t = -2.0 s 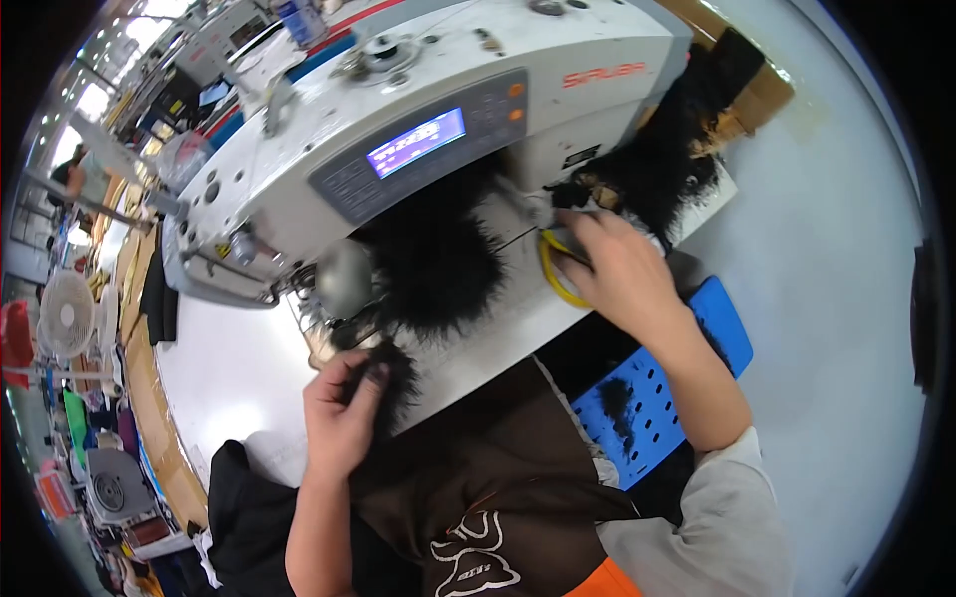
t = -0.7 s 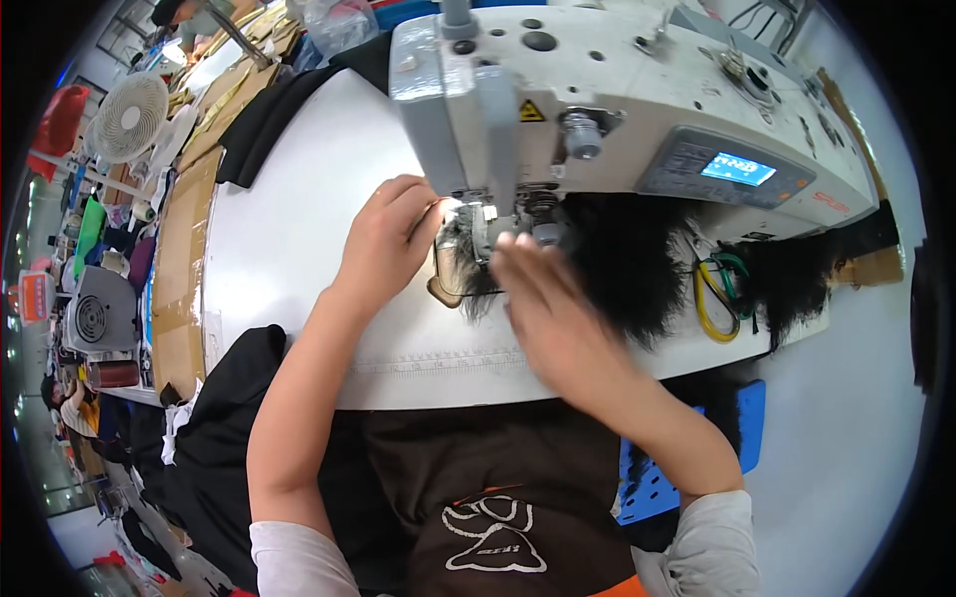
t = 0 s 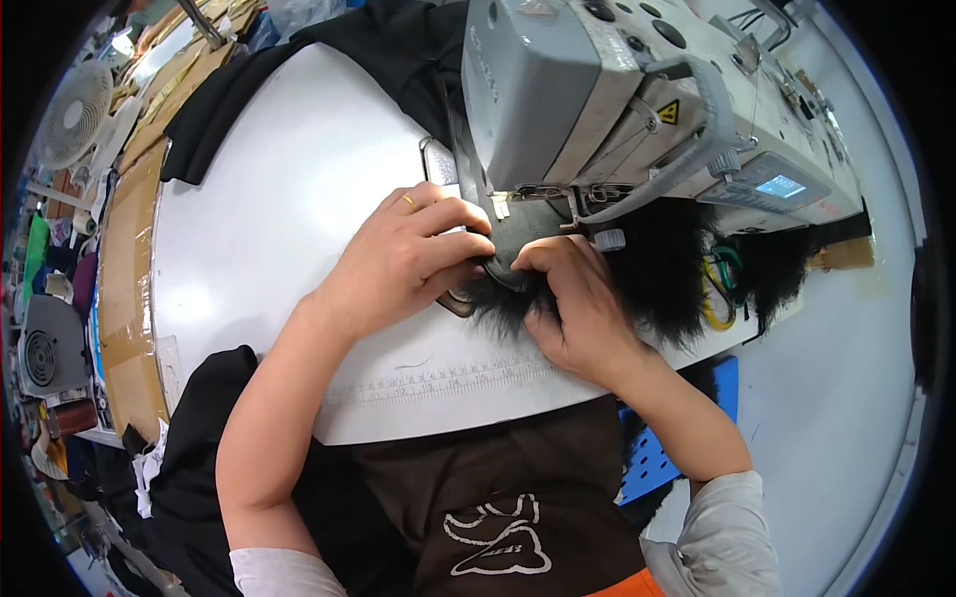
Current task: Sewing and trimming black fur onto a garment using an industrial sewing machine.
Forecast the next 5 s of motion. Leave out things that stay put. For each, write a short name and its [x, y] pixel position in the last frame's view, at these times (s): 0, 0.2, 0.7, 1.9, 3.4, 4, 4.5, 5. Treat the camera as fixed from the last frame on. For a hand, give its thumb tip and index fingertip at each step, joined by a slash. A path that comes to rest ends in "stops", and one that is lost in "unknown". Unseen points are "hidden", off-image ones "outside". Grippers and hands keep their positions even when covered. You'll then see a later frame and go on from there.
black fur-trimmed garment: [381, 45] [381, 48] [386, 49] [383, 45] [331, 40] [382, 56] [378, 55] [372, 38]
left hand: [467, 267]/[486, 248] [466, 269]/[488, 254] [463, 269]/[479, 253] [467, 292]/[489, 262] [484, 251]/[480, 242] [492, 253]/[478, 250] [471, 237]/[471, 228] [472, 152]/[468, 146]
right hand: [529, 312]/[524, 266] [514, 301]/[510, 258] [520, 271]/[506, 246] [527, 275]/[513, 257] [546, 254]/[531, 230] [569, 259]/[530, 226] [563, 254]/[535, 218] [536, 338]/[547, 235]

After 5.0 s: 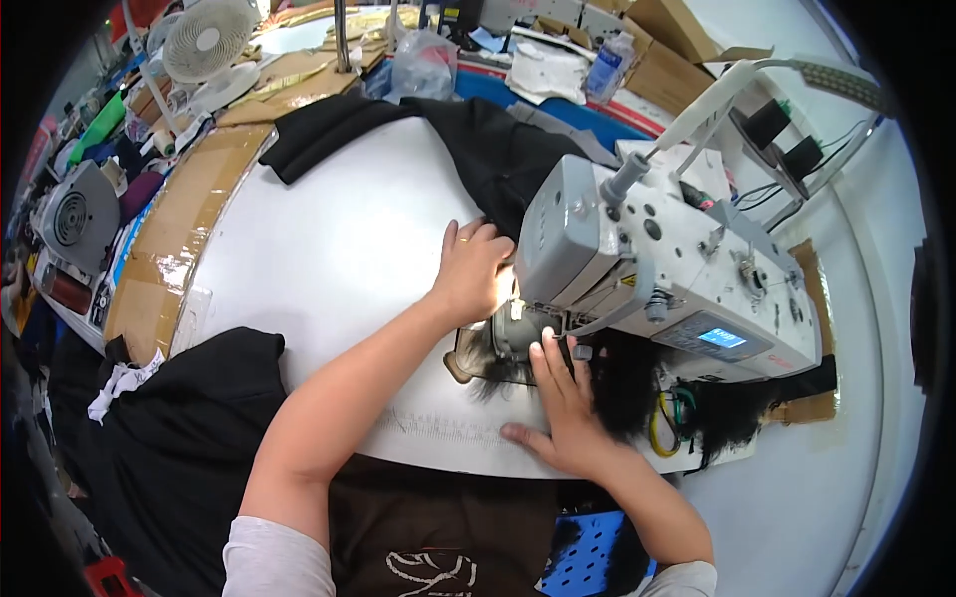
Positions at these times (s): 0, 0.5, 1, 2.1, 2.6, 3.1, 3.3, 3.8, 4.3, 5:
black fur-trimmed garment: [463, 142] [370, 186] [262, 234] [80, 125] [130, 167] [190, 64] [326, 190] [264, 143] [421, 264] [421, 264]
short black fur strip: hidden hidden hidden hidden hidden hidden [716, 400] [703, 398] [642, 403] [549, 439]
left hand: [503, 263]/[501, 257] [201, 175]/[200, 173] [107, 222]/[106, 222] unknown
right hand: [505, 422]/[539, 344] [550, 396]/[549, 364] [425, 305]/[403, 269] [282, 276]/[292, 252] [308, 411]/[245, 411] [261, 352]/[259, 361] [301, 371]/[308, 342] [675, 411]/[678, 429] [596, 469]/[602, 465] [593, 468]/[606, 457]

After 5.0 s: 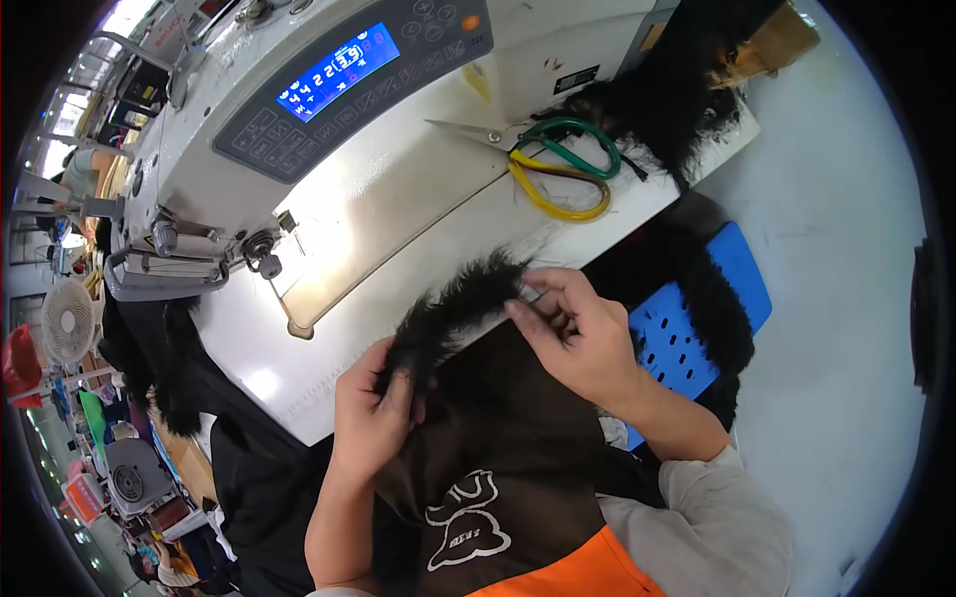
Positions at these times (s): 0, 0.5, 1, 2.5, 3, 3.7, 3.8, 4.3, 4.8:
short black fur strip: [453, 306] [437, 338] [428, 378] [386, 366] [398, 359] [395, 366] [390, 369] [391, 367] [391, 343]
left hand: [411, 356]/[424, 345] [387, 380]/[386, 365] [355, 434]/[349, 423] [313, 438]/[311, 439] [319, 437]/[317, 439] [334, 431]/[330, 431] [329, 424]/[325, 429] [343, 433]/[333, 433] [363, 381]/[326, 340]
right hand: [513, 307]/[523, 280] [515, 310]/[507, 290] [517, 331]/[501, 304] [442, 400]/[426, 322] [461, 390]/[448, 309] [475, 366]/[467, 287] [474, 365]/[467, 287] [476, 357]/[468, 299] [469, 345]/[472, 322]

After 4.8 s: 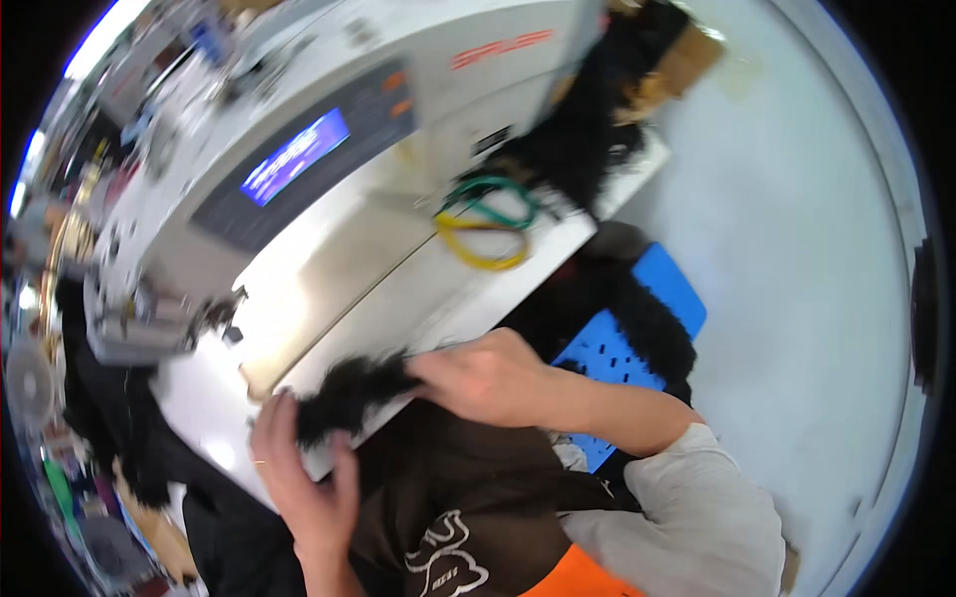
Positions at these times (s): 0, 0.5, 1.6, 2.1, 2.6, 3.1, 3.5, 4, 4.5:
short black fur strip: [351, 396] [409, 271] [490, 192] stops
long black fur strip: hidden [581, 128] [637, 163] [623, 246] [623, 264] [622, 265] [571, 267] [501, 345] [460, 329]
left hand: [327, 436]/[290, 398] [430, 242]/[424, 274] [650, 198]/[647, 211] [597, 266]/[600, 307] [582, 322]/[591, 372] [552, 356]/[557, 382] [538, 342]/[503, 273] [392, 296]/[420, 282] [435, 332]/[446, 304]
right hand: [423, 392]/[423, 370] [585, 96]/[611, 88] [624, 261]/[609, 272] [616, 282]/[591, 270] [615, 261]/[583, 263] [643, 227]/[617, 211] [531, 343]/[527, 325] [580, 266]/[563, 248] [460, 303]/[448, 268]

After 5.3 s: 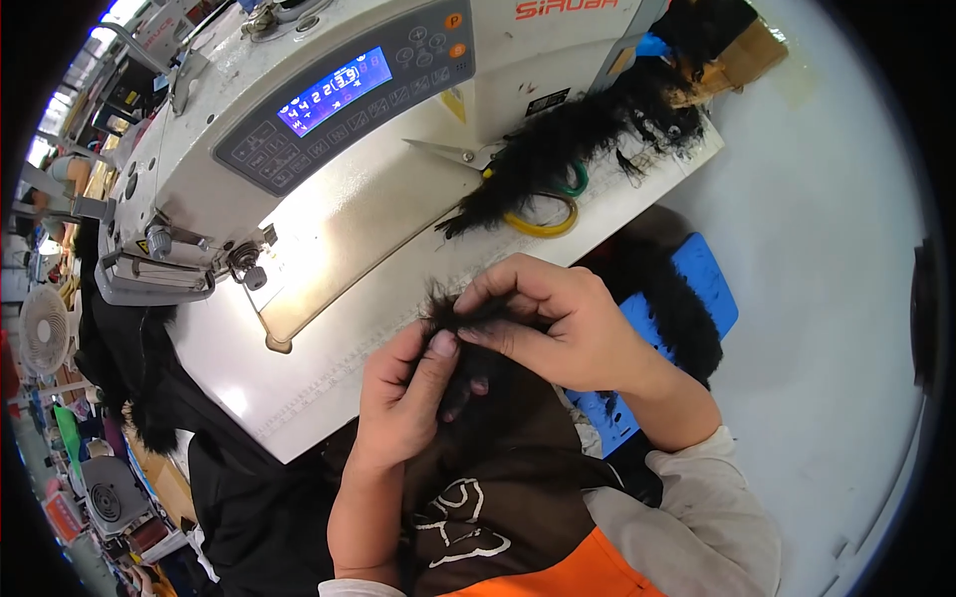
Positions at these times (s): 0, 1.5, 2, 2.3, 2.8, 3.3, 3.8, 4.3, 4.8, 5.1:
long black fur strip: [471, 351] [441, 369] [415, 357] [401, 370] [414, 358] [427, 342] [363, 384] [338, 398] [320, 408] [338, 395]
left hand: [443, 333]/[470, 342] [429, 371]/[423, 349] [407, 353]/[401, 331] [393, 361]/[386, 340] [410, 352]/[407, 329] [417, 343]/[412, 324] [310, 437]/[305, 423] [275, 448]/[268, 437] stops
right hand: [479, 332]/[463, 301] [454, 363]/[449, 340] [433, 395]/[427, 317] [422, 406]/[414, 330] [437, 399]/[432, 323] [454, 387]/[436, 310] [472, 358]/[454, 290] [485, 351]/[467, 280] unknown

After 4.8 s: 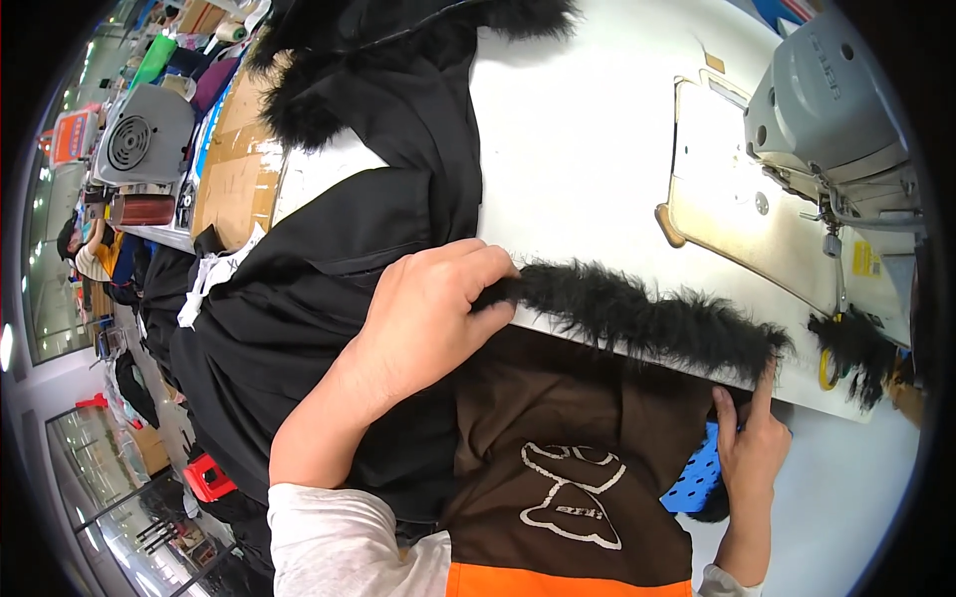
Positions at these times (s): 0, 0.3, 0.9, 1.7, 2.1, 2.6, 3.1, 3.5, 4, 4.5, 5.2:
yellow and green handled scissors: [834, 325] [834, 325] [834, 325] [817, 328] [842, 329] [863, 330] [795, 357] [787, 341] [796, 310] [785, 374] [799, 374]
long black fur strip: [627, 313] [630, 310] [722, 206] [772, 249] [771, 246] [765, 230] [761, 235] [757, 229] [757, 230] [749, 349] [762, 396]
left hand: [493, 301]/[500, 275] [506, 296]/[503, 270] [646, 224]/[626, 222] [758, 255]/[742, 266] [756, 248]/[743, 261] [752, 229]/[737, 239] [763, 228]/[750, 236] [763, 228]/[747, 244] [775, 222]/[752, 246] [763, 285]/[753, 282] [800, 356]/[767, 367]

